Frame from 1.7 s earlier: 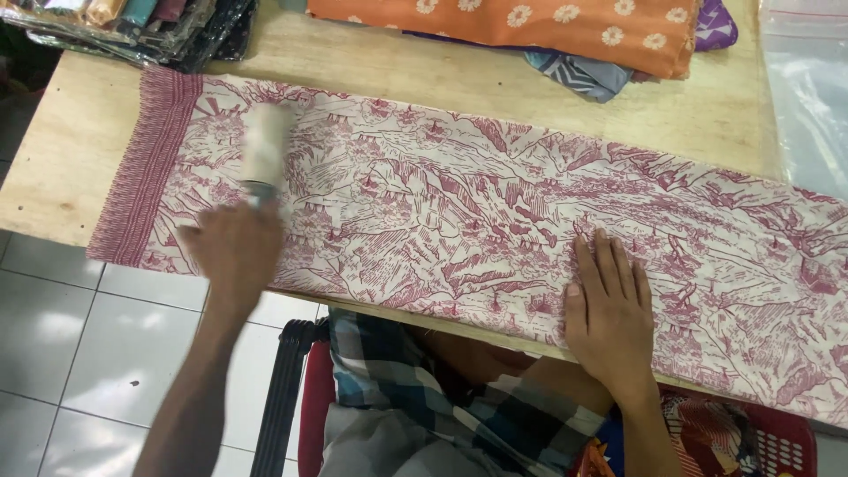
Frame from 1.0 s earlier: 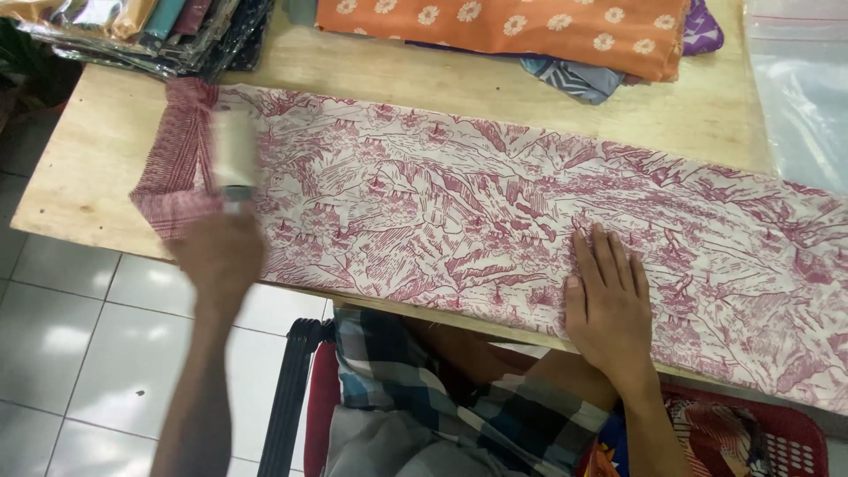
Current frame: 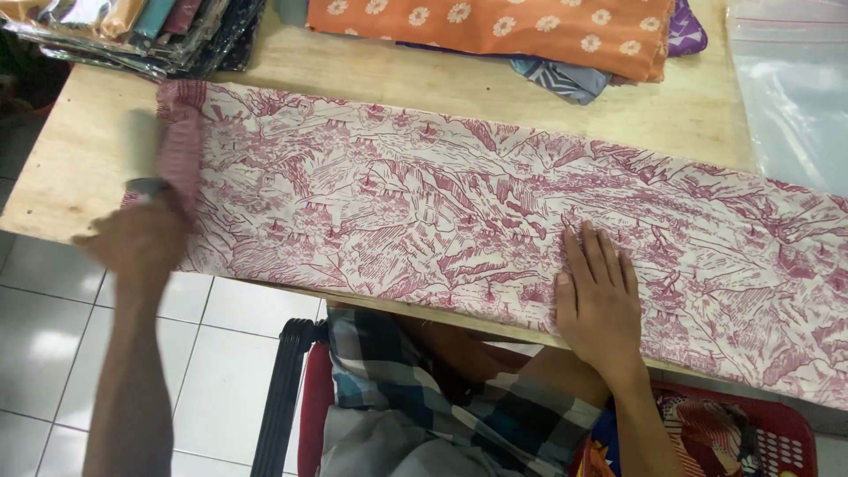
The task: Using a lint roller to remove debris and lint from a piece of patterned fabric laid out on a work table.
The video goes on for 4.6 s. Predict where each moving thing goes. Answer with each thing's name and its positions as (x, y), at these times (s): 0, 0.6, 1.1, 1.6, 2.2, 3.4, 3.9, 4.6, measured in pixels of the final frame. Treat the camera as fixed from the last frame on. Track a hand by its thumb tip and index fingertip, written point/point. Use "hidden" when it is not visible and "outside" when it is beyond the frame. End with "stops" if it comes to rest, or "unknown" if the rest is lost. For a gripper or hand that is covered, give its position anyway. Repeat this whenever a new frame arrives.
lint roller: (143, 162) (313, 166) (520, 178) (505, 82) (514, 75) (516, 71) stops
pink and white patterned scarf: (484, 221) (484, 221) (484, 221) (454, 214) (460, 216) (467, 221) stops
left hand: (174, 213)/(137, 221) (308, 235)/(309, 236) (347, 241)/(364, 237) (131, 221)/(141, 202) (68, 272)/(49, 254) (169, 81)/(145, 71) (279, 147)/(273, 112) (361, 155)/(361, 123)
right hand: (563, 277)/(568, 232) (509, 282)/(505, 239) (476, 218)/(473, 235) (508, 110)/(525, 83) (498, 122)/(520, 77) (502, 122)/(522, 77) (503, 125)/(523, 77) (524, 117)/(544, 69)

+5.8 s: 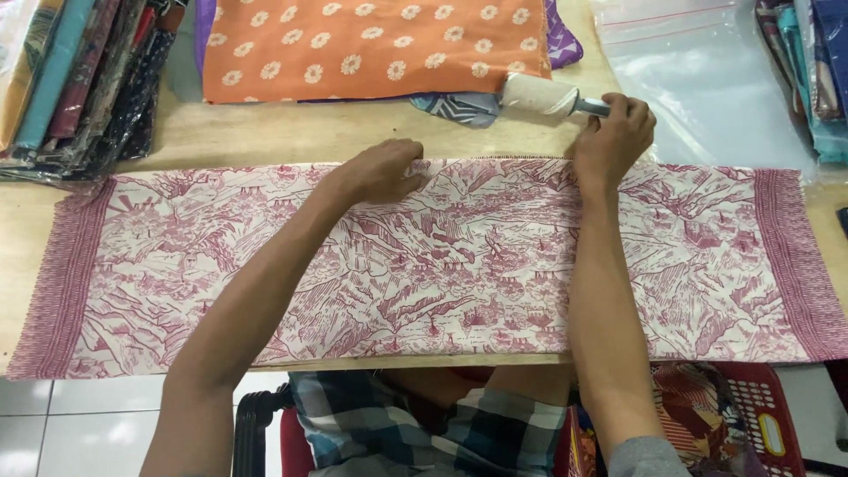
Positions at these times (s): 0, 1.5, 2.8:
lint roller: (556, 99) (598, 93) (598, 93)
pink and white patterned scarf: (424, 258) (423, 263) (413, 325)
left hand: (423, 183)/(420, 172) (336, 198)/(327, 196) outside
right hand: (594, 122)/(603, 103) (635, 216)/(683, 219) unknown

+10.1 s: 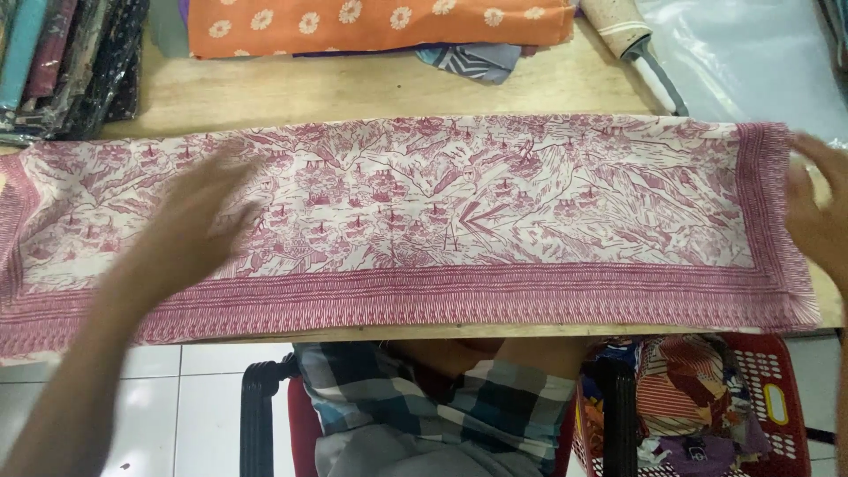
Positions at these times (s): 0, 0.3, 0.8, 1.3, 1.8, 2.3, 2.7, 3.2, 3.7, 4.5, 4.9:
lint roller: (625, 34) (625, 34) (625, 34) (625, 34) (603, 0) (575, 21) stops
pink and white patterned scarf: (395, 223) (388, 224) (382, 226) (373, 226) stops
left hand: (248, 218)/(248, 188) (461, 140)/(453, 107) (465, 137)/(450, 114) (464, 134)/(450, 110) (488, 156)/(489, 131) (494, 177)/(499, 127) (494, 176)/(498, 122) (496, 176)/(498, 123) (494, 177)/(498, 125) (494, 178)/(498, 127) (482, 237)/(492, 178)
right hand: (793, 167)/(789, 139) (715, 110)/(722, 114) (717, 108)/(748, 122) (649, 82)/(665, 91) (628, 49)/(644, 48) (615, 173)/(631, 127) (717, 149)/(745, 112) (619, 215)/(632, 167) (716, 225)/(738, 183) (651, 234)/(672, 189) (693, 231)/(720, 188)

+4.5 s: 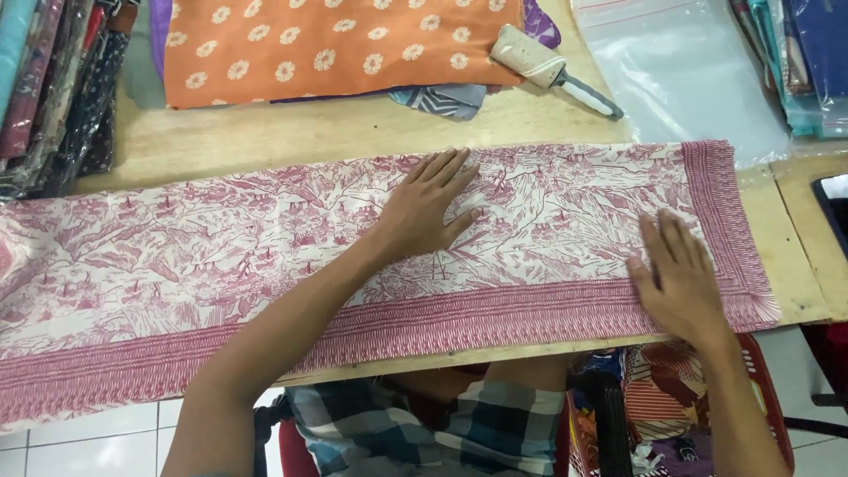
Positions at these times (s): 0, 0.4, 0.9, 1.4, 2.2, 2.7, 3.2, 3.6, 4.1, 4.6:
lint roller: (543, 66) (543, 66) (543, 66) (538, 67) (411, 182) (405, 193) (450, 182) (587, 163) (707, 166) (670, 159)
left hand: (482, 212)/(481, 164) (475, 270)/(481, 213) (385, 208)/(378, 156) (409, 211)/(393, 165) (388, 220)/(375, 164) (387, 215)/(378, 162) (392, 206)/(381, 161) stops
right hand: (631, 256)/(644, 212) (668, 250)/(686, 209) (673, 244)/(694, 209) (566, 116)/(590, 79) (421, 226)/(433, 220) (401, 235)/(419, 241) (447, 220)/(467, 230) (574, 203)/(601, 210) (698, 195)/(729, 199) (654, 199)/(666, 213)

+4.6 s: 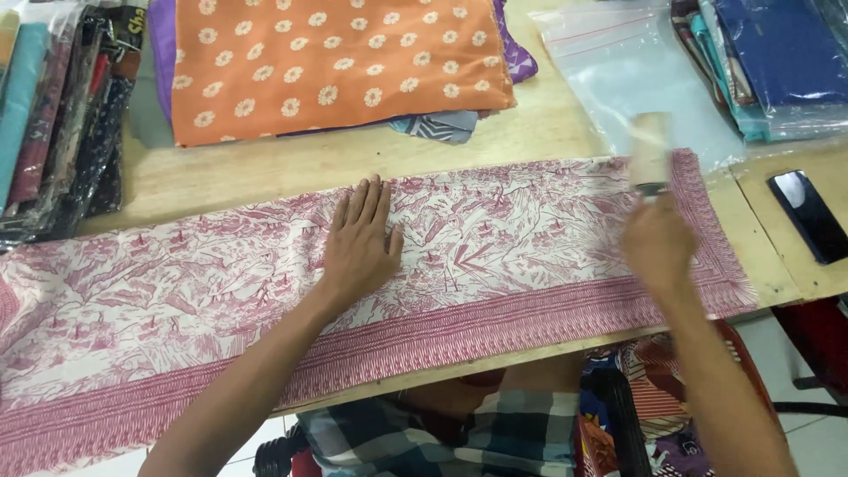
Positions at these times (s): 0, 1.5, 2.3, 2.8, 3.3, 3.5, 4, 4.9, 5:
lint roller: (649, 167) (527, 199) (671, 183) (700, 186) (514, 211) (442, 238) (433, 238) (577, 207) (599, 205)
left hand: (402, 228)/(387, 183) (423, 238)/(397, 192) (422, 239)/(396, 186) (419, 238)/(396, 187) (400, 234)/(397, 194) (393, 240)/(391, 196) (409, 249)/(396, 197) (416, 242)/(399, 199) (416, 243)/(399, 199)
right hand: (639, 203)/(650, 215) (519, 240)/(541, 246) (665, 212)/(689, 220) (691, 212)/(712, 225) (510, 256)/(525, 261) (444, 274)/(460, 284) (432, 275)/(452, 287) (562, 245)/(585, 257) (582, 245)/(605, 257)

